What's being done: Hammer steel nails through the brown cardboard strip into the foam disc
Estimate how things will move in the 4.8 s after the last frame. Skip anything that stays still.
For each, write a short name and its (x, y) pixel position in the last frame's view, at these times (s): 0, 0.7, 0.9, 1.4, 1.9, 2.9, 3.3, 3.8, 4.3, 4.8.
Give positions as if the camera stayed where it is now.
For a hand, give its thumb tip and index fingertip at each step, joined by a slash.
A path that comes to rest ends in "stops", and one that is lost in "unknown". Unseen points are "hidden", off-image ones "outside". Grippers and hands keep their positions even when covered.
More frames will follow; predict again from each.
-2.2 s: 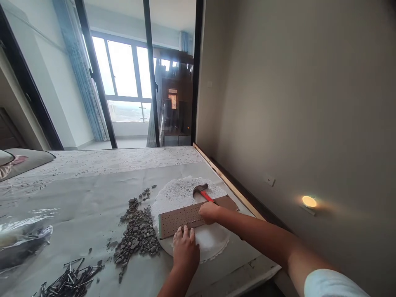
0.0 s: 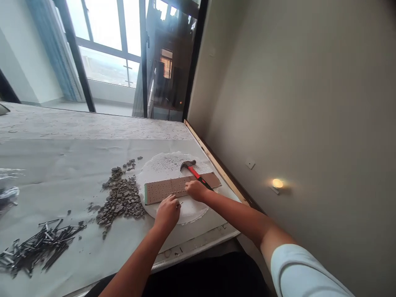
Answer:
small bunch of steel nails: (178, 205) (176, 202) (175, 201) (174, 198) (170, 196) (168, 201) stops
left hand: (178, 206)/(181, 209) (178, 201)/(178, 204) (177, 202)/(177, 205) (178, 194)/(178, 196) (169, 195)/(170, 192) (171, 200)/(171, 192) stops
right hand: (191, 191)/(189, 193) (190, 189)/(189, 188) (191, 186)/(189, 186) (177, 194)/(174, 192) (188, 193)/(187, 195) (186, 192)/(186, 193) (186, 191)/(185, 190) (176, 196)/(175, 196) (187, 194)/(186, 196) (184, 191)/(184, 191)

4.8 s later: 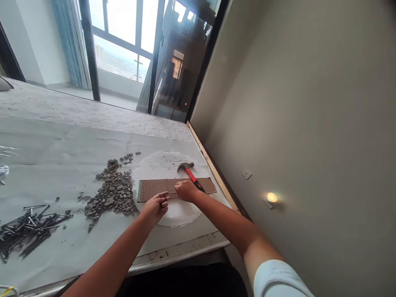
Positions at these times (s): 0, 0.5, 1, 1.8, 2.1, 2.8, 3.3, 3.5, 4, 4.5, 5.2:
small bunch of steel nails: (164, 200) (162, 201) (160, 203) (161, 204) (163, 202) (157, 202) (158, 201) (158, 200) (161, 200) (156, 199) (157, 198)
left hand: (166, 201)/(167, 193) (166, 201)/(166, 193) (164, 204)/(163, 196) (164, 205)/(163, 196) (165, 203)/(166, 195) (160, 203)/(160, 194) (161, 203)/(160, 193) (160, 203)/(159, 193) (161, 202)/(162, 192) (157, 200)/(157, 190) (158, 200)/(158, 190)
right hand: (178, 192)/(179, 192) (180, 194)/(179, 195) (179, 197)/(177, 198) (178, 187)/(176, 190) (167, 197)/(166, 197) (178, 197)/(176, 200) (175, 193)/(175, 193) (174, 193)/(174, 192) (164, 190)/(164, 190) (174, 195)/(174, 198) (174, 192)/(173, 192)

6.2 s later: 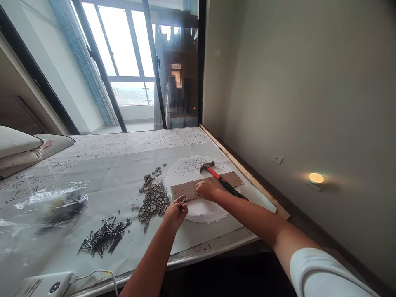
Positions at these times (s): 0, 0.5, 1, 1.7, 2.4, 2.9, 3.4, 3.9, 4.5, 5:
small bunch of steel nails: (183, 202) (184, 202) (187, 202) (188, 203) (188, 202) (189, 202) (185, 202) (187, 204) (189, 202) (191, 205)
left hand: (185, 205)/(184, 195) (185, 203)/(184, 195) (189, 203)/(187, 194) (189, 203)/(187, 195) (188, 203)/(187, 194) (190, 201)/(190, 193) (185, 200)/(184, 195) (188, 203)/(186, 197) (189, 202)/(188, 193) (192, 205)/(193, 198)
right hand: (202, 192)/(200, 195) (199, 192)/(199, 192) (200, 191)/(199, 192) (202, 192)/(200, 194) (199, 187)/(199, 188) (191, 194)/(191, 197) (199, 195)/(201, 198) (198, 194)/(199, 196) (191, 190)/(191, 192) (196, 201)/(192, 197)

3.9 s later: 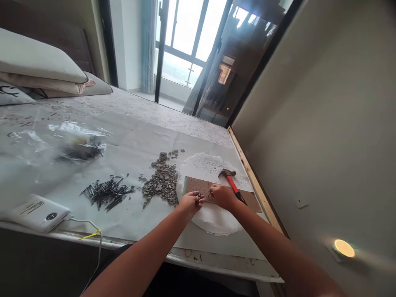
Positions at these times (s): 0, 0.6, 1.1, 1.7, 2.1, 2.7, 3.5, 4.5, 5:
small bunch of steel nails: (198, 199) (201, 197) (212, 206) (197, 236) (179, 239) (187, 218) (182, 224) (183, 222) (186, 228)
left hand: (200, 199)/(199, 192) (202, 198)/(203, 189) (207, 204)/(210, 197) (187, 220)/(189, 210) (168, 228)/(170, 218) (171, 216)/(176, 207) (164, 215)/(167, 208) (166, 220)/(169, 207) (165, 217)/(176, 208)
right hand: (212, 194)/(212, 196) (211, 188)/(210, 190) (213, 202)/(209, 195) (214, 259)/(205, 251) (209, 285)/(199, 278) (207, 283)/(202, 278) stops

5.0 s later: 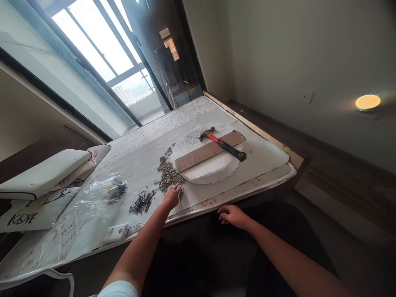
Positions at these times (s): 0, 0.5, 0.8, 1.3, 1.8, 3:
left hand: (176, 198)/(182, 187) (175, 198)/(184, 188) (178, 195)/(185, 188) (176, 196)/(183, 190) (177, 198)/(178, 190) (181, 195)/(182, 195)

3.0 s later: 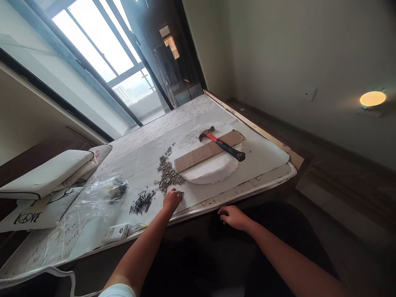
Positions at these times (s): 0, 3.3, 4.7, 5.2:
single steel nail: hidden hidden (178, 164) (186, 158)
left hand: (181, 195)/(181, 195) (174, 201)/(177, 200) (177, 163)/(181, 165) (186, 157)/(187, 159)

